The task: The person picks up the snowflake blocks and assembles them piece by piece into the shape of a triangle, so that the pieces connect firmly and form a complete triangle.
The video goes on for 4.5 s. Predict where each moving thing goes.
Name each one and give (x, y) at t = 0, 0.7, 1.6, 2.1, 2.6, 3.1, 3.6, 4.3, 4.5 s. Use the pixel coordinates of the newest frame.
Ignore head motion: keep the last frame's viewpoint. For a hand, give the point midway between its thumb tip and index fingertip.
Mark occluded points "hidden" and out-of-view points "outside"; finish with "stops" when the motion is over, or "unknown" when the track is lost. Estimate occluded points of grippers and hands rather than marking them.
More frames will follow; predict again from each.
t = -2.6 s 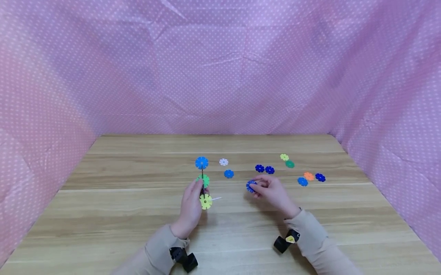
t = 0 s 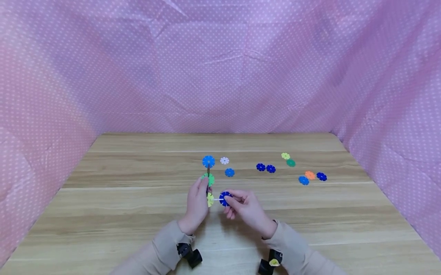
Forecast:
multicolored snowflake block assembly: (209, 180) (207, 182) (199, 181) (199, 181) (199, 180) stops
dark blue snowflake block: (225, 199) (224, 199) (217, 198) (217, 198) (218, 197) stops
light blue snowflake block: (229, 173) (229, 173) (229, 173) (230, 172) (232, 178) (235, 191) (234, 195) stops
left hand: (207, 184) (204, 185) (196, 184) (196, 184) (197, 184) (196, 182) (198, 183) stops
right hand: (220, 198) (232, 193) (226, 172) (224, 175) (227, 181) (230, 194) (231, 196) stops

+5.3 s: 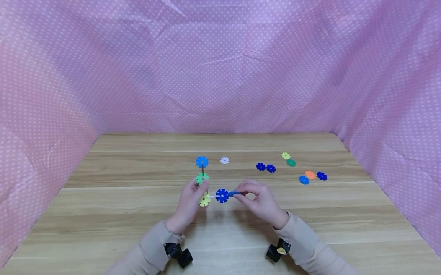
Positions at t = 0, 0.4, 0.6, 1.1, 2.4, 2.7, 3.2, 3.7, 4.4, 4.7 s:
multicolored snowflake block assembly: (203, 179) (206, 176) (205, 175) (204, 175) (205, 175) (203, 174) (194, 172) (182, 169) stops
dark blue snowflake block: (222, 196) (223, 195) (223, 194) (222, 192) (220, 195) (219, 192) (212, 188) (201, 183) stops
light blue snowflake block: (234, 193) (234, 193) (235, 192) (234, 191) (229, 194) (229, 191) (222, 188) (211, 181) stops
white snowflake block: (225, 160) (225, 160) (225, 160) (225, 160) (225, 160) (225, 160) (225, 160) (225, 160) (223, 162) (225, 170)
left hand: (207, 186) (216, 190) (217, 188) (217, 187) (217, 189) (216, 187) (207, 184) (195, 179) unknown
right hand: (232, 198) (230, 197) (231, 196) (233, 194) (228, 197) (226, 195) (231, 185) (224, 172) (219, 173) (222, 181)

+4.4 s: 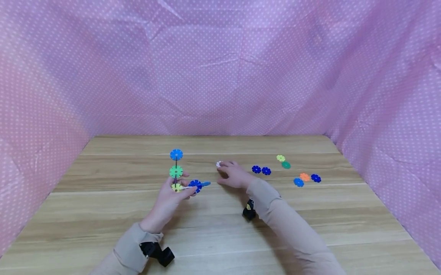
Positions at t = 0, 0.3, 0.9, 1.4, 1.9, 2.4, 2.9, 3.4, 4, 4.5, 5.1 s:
multicolored snowflake block assembly: (177, 172) (176, 172) (178, 173) (181, 173) (185, 174) (190, 174) (193, 176) stops
dark blue snowflake block: (195, 187) (195, 187) (197, 187) (200, 188) (204, 188) (208, 190) (211, 192) (211, 191) (213, 192) stops
light blue snowflake block: (206, 184) (205, 184) (207, 185) (210, 185) (214, 187) (218, 189) (221, 190) (222, 189) (223, 191) (222, 192) (222, 195)
white snowflake block: (219, 164) (222, 172) (228, 183) (234, 191) (234, 195) (234, 187) (232, 188) (232, 186) (232, 189) (231, 191) (230, 194)
right hand: (215, 176) (218, 183) (223, 185) (228, 192) (230, 192) (232, 190) (229, 188) (229, 187) (229, 190) (228, 193) (234, 191)

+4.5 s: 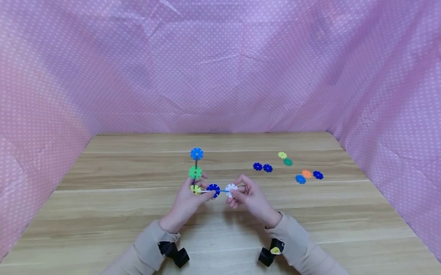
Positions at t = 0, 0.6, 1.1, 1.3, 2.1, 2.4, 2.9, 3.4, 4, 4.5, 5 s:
light blue snowflake block: (300, 180) (300, 180) (300, 180) (300, 180) (300, 180) (299, 178) (299, 180) (287, 183) (262, 189) (246, 192) (243, 192)
right hand: (229, 192) (235, 190) (263, 180) (277, 176) (299, 175) (297, 180) (298, 184) (286, 185) (261, 191) (245, 194) (241, 195)

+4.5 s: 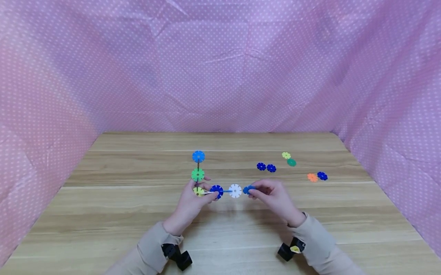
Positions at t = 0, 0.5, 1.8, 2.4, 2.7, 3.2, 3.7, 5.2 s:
multicolored snowflake block assembly: (198, 175) (198, 175) (200, 174) (199, 174) (201, 174) (199, 186) (205, 192) (208, 196)
dark blue snowflake block: (216, 192) (216, 192) (217, 192) (215, 193) (219, 192) (218, 200) (221, 207) (225, 212)
light blue snowflake block: (226, 192) (226, 191) (227, 192) (225, 192) (228, 191) (228, 198) (230, 205) (233, 211)
white snowflake block: (235, 191) (235, 191) (236, 192) (234, 193) (237, 190) (236, 197) (237, 204) (241, 211)
light blue snowflake block: (249, 190) (247, 190) (244, 191) (243, 192) (246, 190) (246, 195) (247, 202) (250, 210)
left hand: (212, 187) (212, 187) (213, 188) (212, 190) (212, 188) (196, 169) (202, 175) (208, 180)
right hand: (248, 193) (245, 194) (243, 196) (241, 196) (245, 193) (244, 199) (244, 208) (269, 168)

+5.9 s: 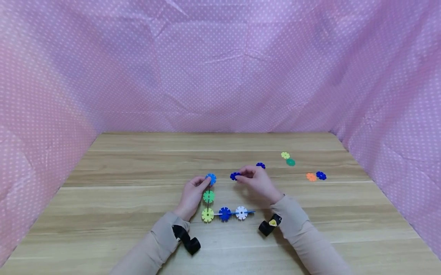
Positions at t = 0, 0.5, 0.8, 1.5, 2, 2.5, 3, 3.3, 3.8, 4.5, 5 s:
light blue snowflake block: (250, 212) (250, 213) (250, 214) (251, 217) (251, 221) (252, 218) (253, 217) (253, 218) stops
dark blue snowflake block: (236, 176) (224, 180) (221, 179) (221, 181) (220, 181) (224, 178) (224, 179) (225, 180) (222, 180) (219, 183) (219, 183)
right hand: (235, 179) (222, 183) (221, 183) (219, 185) (217, 185) (220, 183) (221, 184) (222, 185) (223, 183) (263, 160) (259, 166)

